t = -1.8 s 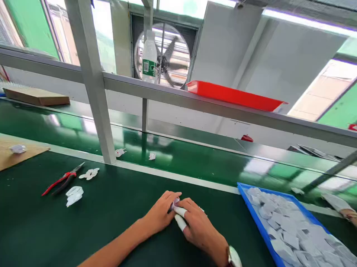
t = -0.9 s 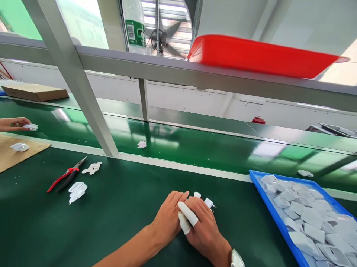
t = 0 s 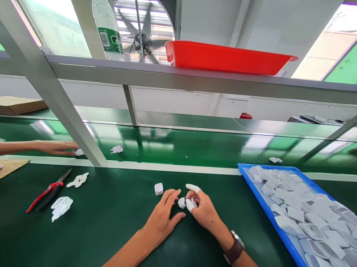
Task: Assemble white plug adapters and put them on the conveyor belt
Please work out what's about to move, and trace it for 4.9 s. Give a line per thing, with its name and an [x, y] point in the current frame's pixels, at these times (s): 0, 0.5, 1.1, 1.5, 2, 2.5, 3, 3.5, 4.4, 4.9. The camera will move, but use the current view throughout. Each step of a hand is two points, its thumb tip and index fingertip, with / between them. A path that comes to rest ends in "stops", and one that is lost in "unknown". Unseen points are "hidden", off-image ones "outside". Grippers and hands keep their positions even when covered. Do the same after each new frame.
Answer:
white plastic adapter shell: [159, 188] [159, 188] [159, 188] [159, 188] [159, 188] [160, 191] [168, 197] [172, 194] [173, 199] [174, 200]
white plug with wired circuit board: [187, 202] [181, 206] [181, 205] [181, 203] [180, 202] [184, 199] [187, 198] [187, 197] [180, 201] [180, 201]
left hand: [180, 212]/[182, 193] [175, 211]/[183, 201] [176, 209]/[180, 196] [175, 209]/[180, 194] [177, 209]/[176, 193] [161, 195]/[162, 186] [170, 201]/[173, 188] [171, 204]/[175, 189] [168, 202]/[175, 195] [169, 203]/[176, 196]
right hand: [189, 201]/[186, 186] [181, 207]/[179, 192] [185, 209]/[180, 193] [187, 205]/[181, 190] [181, 208]/[178, 195] [185, 202]/[183, 193] [187, 202]/[185, 192] [186, 201]/[186, 189] [188, 209]/[180, 202] [189, 209]/[179, 200]

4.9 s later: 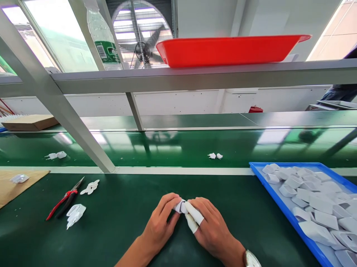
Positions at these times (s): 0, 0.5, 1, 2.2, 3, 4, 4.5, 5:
white plastic adapter shell: [179, 206] [180, 205] [182, 206] [183, 205] [144, 160] [126, 158] stops
white plug with wired circuit board: [185, 208] [190, 206] [189, 205] [189, 204] [145, 158] [127, 155] stops
white plug with wired circuit board: [215, 156] [215, 156] [215, 156] [215, 156] [215, 156] [209, 201] [177, 231] [138, 249]
left hand: [175, 209]/[182, 201] [181, 210]/[184, 201] [179, 212]/[184, 201] [178, 214]/[185, 200] [150, 158]/[149, 154] [175, 191]/[174, 190] [181, 209]/[182, 203] [169, 202]/[169, 209]
right hand: [197, 215]/[185, 206] [190, 215]/[179, 205] [190, 215]/[180, 206] [190, 216]/[180, 210] [184, 214]/[183, 210] [188, 210]/[190, 205] unknown

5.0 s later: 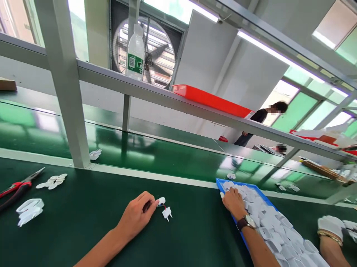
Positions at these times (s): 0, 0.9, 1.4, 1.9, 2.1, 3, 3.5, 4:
white plug with wired circuit board: [165, 208] [168, 201] [172, 198] [176, 197] [177, 196] [176, 192] [172, 194] [172, 194]
white plastic adapter shell: [228, 185] [146, 196] [145, 195] hidden hidden [160, 197] [161, 199] [161, 200]
left hand: [157, 200]/[154, 207] [144, 202]/[148, 193] [160, 209]/[165, 201] [162, 204]/[159, 193] [161, 207]/[159, 192] [155, 206]/[163, 191] [156, 204]/[162, 196] [156, 205]/[163, 198]
right hand: [226, 193]/[225, 196] [166, 211]/[166, 193] [167, 209]/[165, 196] [168, 206]/[167, 195] [167, 207]/[168, 197] [172, 205]/[172, 196] [170, 212]/[168, 200] [170, 213]/[167, 200]

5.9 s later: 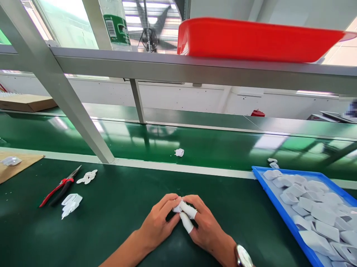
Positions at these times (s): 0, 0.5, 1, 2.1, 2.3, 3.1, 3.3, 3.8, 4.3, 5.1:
white plug with wired circuit board: [183, 206] [190, 207] [191, 202] [158, 151] [153, 149] stops
white plastic adapter shell: [177, 207] [184, 205] [185, 199] [155, 152] [150, 150] stops
white plastic adapter shell: hidden hidden hidden hidden hidden [263, 178] [230, 173] [177, 205] [176, 212] hidden
white plug with wired circuit board: [273, 162] [273, 162] [273, 162] [273, 162] [273, 162] [273, 162] [273, 162] [273, 162] [175, 173] [184, 219]
left hand: [178, 210]/[184, 202] [181, 210]/[184, 196] [175, 208]/[185, 196] [168, 161]/[168, 153] [177, 190]/[179, 185] [179, 215]/[179, 220] [181, 214]/[186, 200] [178, 213]/[181, 203] [170, 197]/[168, 178] [185, 221]/[185, 206]
right hand: [187, 214]/[177, 205] [186, 207]/[181, 201] [183, 211]/[179, 203] [177, 209]/[181, 207] [184, 212]/[184, 206] [253, 176]/[255, 172] [230, 183]/[224, 177] [202, 173]/[198, 165] [188, 167]/[186, 160] [188, 212]/[182, 198]

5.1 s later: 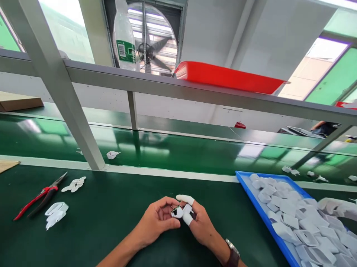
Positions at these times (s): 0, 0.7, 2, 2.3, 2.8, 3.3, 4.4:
white plug with wired circuit board: [182, 212] [184, 205] [188, 199] [188, 203] [180, 209] [179, 209] [184, 207]
left hand: [180, 218]/[179, 207] [181, 210]/[185, 211] [173, 208]/[174, 193] [171, 201]/[175, 194] [171, 202]/[176, 197] [172, 204]/[176, 198] [177, 205]/[179, 202]
right hand: [182, 213]/[176, 200] [188, 208]/[185, 193] [189, 203]/[188, 194] [191, 209]/[189, 198] [189, 216]/[182, 207] [189, 218]/[180, 208] [187, 216]/[179, 206]

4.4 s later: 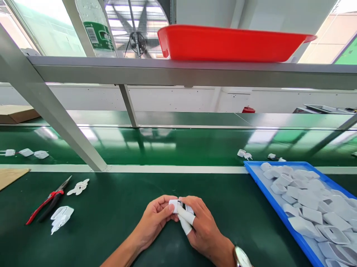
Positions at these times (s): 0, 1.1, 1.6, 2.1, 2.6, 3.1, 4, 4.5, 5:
white plastic adapter shell: [174, 206] [179, 207] [182, 207] [185, 216] [193, 193] [159, 158] [125, 164] [125, 164] hidden
white plug with wired circuit board: [184, 207] [185, 207] [192, 212] [193, 217] [199, 196] [160, 153] [126, 157] [126, 157] hidden
left hand: [175, 205]/[179, 201] [176, 204]/[181, 205] [174, 204]/[180, 196] [174, 212]/[179, 200] [174, 190]/[176, 181] [156, 159]/[149, 153] [175, 211]/[179, 202] [182, 215]/[185, 200] unknown
right hand: [188, 216]/[178, 206] [184, 218]/[176, 207] [185, 214]/[179, 205] [185, 220]/[177, 214] [183, 206]/[182, 201] [185, 212]/[184, 209] [264, 190]/[265, 190] [222, 197]/[216, 191] [189, 172]/[193, 166]

